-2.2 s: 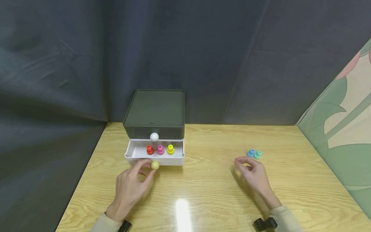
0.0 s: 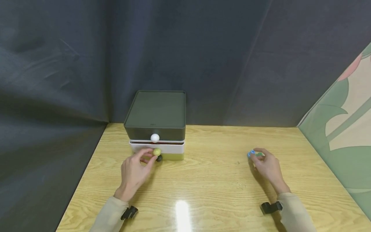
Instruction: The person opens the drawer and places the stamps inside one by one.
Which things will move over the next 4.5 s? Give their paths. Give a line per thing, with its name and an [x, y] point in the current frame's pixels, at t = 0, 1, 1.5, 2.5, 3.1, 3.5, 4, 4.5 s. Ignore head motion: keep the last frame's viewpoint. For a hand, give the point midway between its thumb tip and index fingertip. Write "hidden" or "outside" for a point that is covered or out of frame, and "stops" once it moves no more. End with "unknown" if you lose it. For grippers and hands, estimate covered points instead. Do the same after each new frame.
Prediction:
olive-green drawer with dark knob: [163, 157] [160, 156] [160, 156] [159, 163] [159, 165] stops
blue stamp: [251, 154] [250, 155] [244, 156] [233, 158] [219, 160] [209, 160] [192, 158] [173, 160]
left hand: [159, 155] [163, 161] [164, 161] [163, 172] [164, 179] [163, 180] stops
right hand: [256, 152] [255, 154] [250, 153] [239, 157] [226, 160] [214, 160] [197, 159] [178, 160]

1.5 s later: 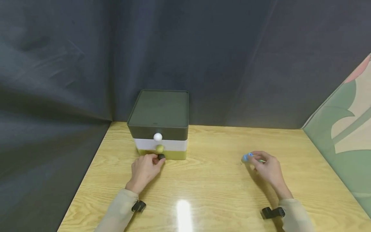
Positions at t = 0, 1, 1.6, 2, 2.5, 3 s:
olive-green drawer with dark knob: [162, 155] [161, 162] [161, 164] stops
blue stamp: [247, 157] [235, 158] [221, 161] [211, 160] [194, 158] [175, 159]
left hand: [166, 160] [165, 171] [166, 178] [165, 179] stops
right hand: [253, 154] [242, 158] [228, 161] [217, 161] [199, 159] [180, 160]

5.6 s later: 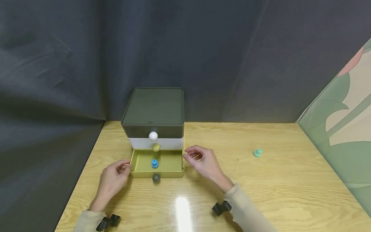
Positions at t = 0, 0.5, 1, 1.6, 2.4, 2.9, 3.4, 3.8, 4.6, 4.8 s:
mint-green stamp: [258, 153] [258, 153] [258, 153] [258, 152] [256, 153] [250, 149] [233, 152] [217, 157] [171, 159] [167, 163]
right hand: [188, 155] [224, 148] [252, 148] [262, 150] [261, 151] [256, 150] [239, 153] [221, 156] [176, 160] [171, 161]

